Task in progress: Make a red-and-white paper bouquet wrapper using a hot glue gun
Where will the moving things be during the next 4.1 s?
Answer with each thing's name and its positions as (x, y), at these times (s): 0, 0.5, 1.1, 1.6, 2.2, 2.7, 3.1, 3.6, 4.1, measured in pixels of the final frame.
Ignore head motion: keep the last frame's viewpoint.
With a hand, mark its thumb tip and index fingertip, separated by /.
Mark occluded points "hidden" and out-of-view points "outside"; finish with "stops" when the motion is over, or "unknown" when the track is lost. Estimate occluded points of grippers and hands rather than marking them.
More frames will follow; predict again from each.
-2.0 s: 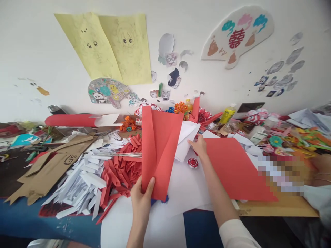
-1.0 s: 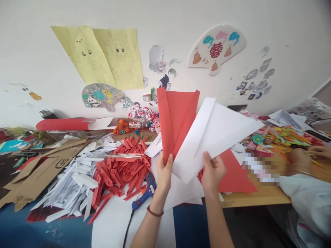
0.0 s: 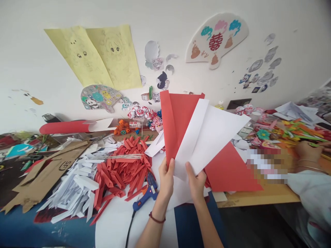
folded red paper sheet: (179, 123) (180, 130) (185, 126) (195, 126) (193, 132) (191, 130) (190, 110) (186, 120) (175, 126)
folded white paper sheet: (208, 136) (221, 138) (207, 140) (228, 138) (219, 141) (258, 130) (225, 133) (228, 141) (208, 142)
folded white paper sheet: (156, 145) (156, 145) (156, 145) (156, 145) (162, 139) (165, 121) (162, 120) (155, 129) (149, 135)
left hand: (174, 158)/(176, 153) (181, 163)/(182, 158) (183, 161)/(182, 153) (174, 155)/(176, 152) (156, 140)/(154, 137) (156, 138)/(156, 133) (164, 160)/(163, 152) (170, 168)/(170, 163) (173, 169)/(175, 171)
right hand: (187, 163)/(187, 159) (193, 163)/(197, 158) (190, 164)/(193, 159) (201, 163)/(202, 162) (205, 163)/(205, 163) (205, 163)/(204, 161) (195, 160)/(198, 153) (188, 167)/(191, 160) (184, 173)/(187, 166)

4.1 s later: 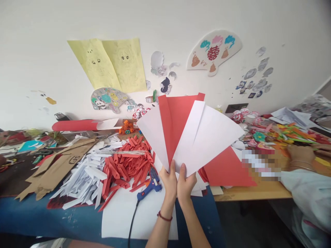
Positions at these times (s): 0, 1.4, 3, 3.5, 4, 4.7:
folded red paper sheet: (177, 124) (136, 126) (51, 144) (63, 138) (69, 136) (149, 124)
folded white paper sheet: (206, 138) (160, 132) (99, 145) (106, 138) (109, 137) (172, 137)
folded white paper sheet: (154, 131) (98, 136) outside outside outside (121, 135)
red-and-white paper flower bouquet: (140, 112) hidden hidden (140, 111) (152, 87) (173, 131)
left hand: (175, 161)/(177, 164) (148, 164)/(151, 169) (96, 174)/(92, 177) (97, 170)/(93, 170) (106, 169)/(102, 170) (165, 156)/(159, 149)
right hand: (185, 165)/(187, 160) (152, 163)/(152, 161) unknown

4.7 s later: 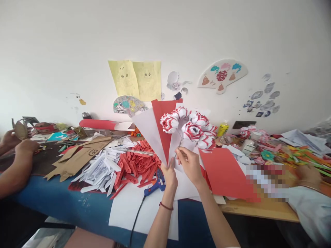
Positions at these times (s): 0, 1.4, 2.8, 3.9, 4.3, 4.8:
folded red paper sheet: (163, 127) (163, 121) (193, 127) (191, 124) (195, 135) (187, 141)
folded white paper sheet: (181, 141) (192, 126) (228, 140) (211, 139) (213, 148) (197, 166)
folded white paper sheet: (149, 130) (146, 139) (175, 141) (177, 134) (180, 140) (176, 145)
red-and-white paper flower bouquet: (189, 127) (177, 141) (207, 153) (211, 145) (222, 155) (212, 149)
left hand: (174, 156)/(169, 151) (175, 164)/(174, 164) (195, 172)/(196, 172) (188, 163)/(191, 164) (189, 170)/(192, 167) (185, 173)/(185, 168)
right hand: (177, 150)/(175, 154) (176, 159)/(172, 160) (198, 171)/(198, 166) (196, 161)/(194, 158) (201, 168)/(198, 169) (200, 171)/(198, 173)

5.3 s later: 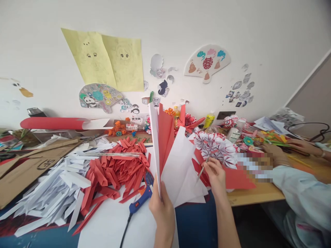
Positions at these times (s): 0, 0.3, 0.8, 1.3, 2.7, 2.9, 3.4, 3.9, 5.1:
folded red paper sheet: (165, 134) (130, 139) (123, 147) (144, 147) (170, 151) (174, 151) (180, 149) (180, 149) (182, 148)
folded white paper sheet: (178, 164) (161, 159) (156, 160) (178, 159) (206, 170) (209, 173) (215, 174) (221, 174) (223, 173)
folded white paper sheet: (155, 145) (93, 147) (79, 158) (109, 156) (136, 157) (143, 157) (145, 157) (141, 157) (147, 156)
red-and-white paper flower bouquet: (214, 146) (214, 145) (213, 146) (220, 150) hidden hidden hidden hidden hidden
left hand: (162, 184)/(158, 174) (141, 191)/(133, 189) (138, 193)/(127, 190) (150, 191)/(141, 183) (169, 196)/(168, 190) (168, 197)/(171, 193) (169, 197)/(171, 192) (165, 199)/(171, 190) (166, 200)/(169, 192)
right hand: (204, 163)/(202, 165) (207, 162)/(204, 164) (207, 164)/(203, 165) (207, 166)/(206, 167) (184, 195)/(188, 178) (187, 197)/(191, 181) (188, 199)/(192, 184) (188, 198)/(193, 185) (190, 198)/(190, 194)

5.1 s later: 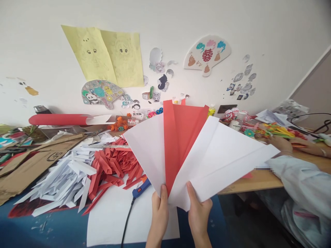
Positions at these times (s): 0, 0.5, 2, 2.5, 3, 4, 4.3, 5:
folded red paper sheet: (181, 138) (179, 136) (177, 144) (157, 148) (177, 155) (182, 153) (180, 151) (148, 143)
folded white paper sheet: (220, 160) (221, 161) (211, 161) (233, 163) (218, 160) (219, 160) (216, 159) (180, 152)
folded white paper sheet: (148, 146) (142, 151) (147, 149) (108, 158) (145, 152) (145, 152) (141, 154) (95, 168)
left hand: (166, 184)/(169, 178) (166, 183)/(170, 181) (171, 184)/(172, 183) (156, 187)/(156, 184) (168, 184)/(169, 183) (178, 189)/(173, 183) (176, 189)/(171, 181) (153, 185)/(146, 182)
right hand: (188, 183)/(189, 180) (186, 186)/(187, 183) (190, 187)/(189, 185) (205, 186)/(206, 185) (192, 188)/(190, 190) (188, 190)/(187, 185) (187, 190)/(186, 188) (209, 168)/(213, 167)

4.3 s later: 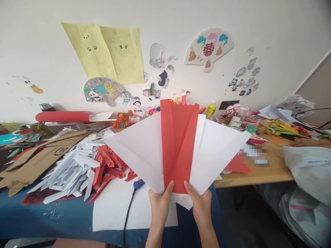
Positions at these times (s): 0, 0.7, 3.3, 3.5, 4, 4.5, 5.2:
folded red paper sheet: (178, 146) (148, 138) (154, 119) (151, 138) (142, 140) (144, 140) (155, 143)
folded white paper sheet: (214, 153) (179, 146) (202, 127) (178, 152) (172, 153) (177, 154) (193, 145)
folded white paper sheet: (141, 148) (98, 160) (114, 150) (110, 156) (103, 155) (103, 152) (116, 150)
red-and-white paper flower bouquet: hidden (215, 136) hidden (221, 151) (204, 135) (210, 137) (210, 137)
left hand: (174, 180)/(169, 173) (152, 177)/(146, 174) (166, 177)/(161, 169) (156, 174)/(150, 168) (148, 174)/(142, 165) (152, 174)/(144, 164) (155, 177)/(149, 168)
right hand: (185, 182)/(184, 180) (207, 162)/(211, 162) unknown

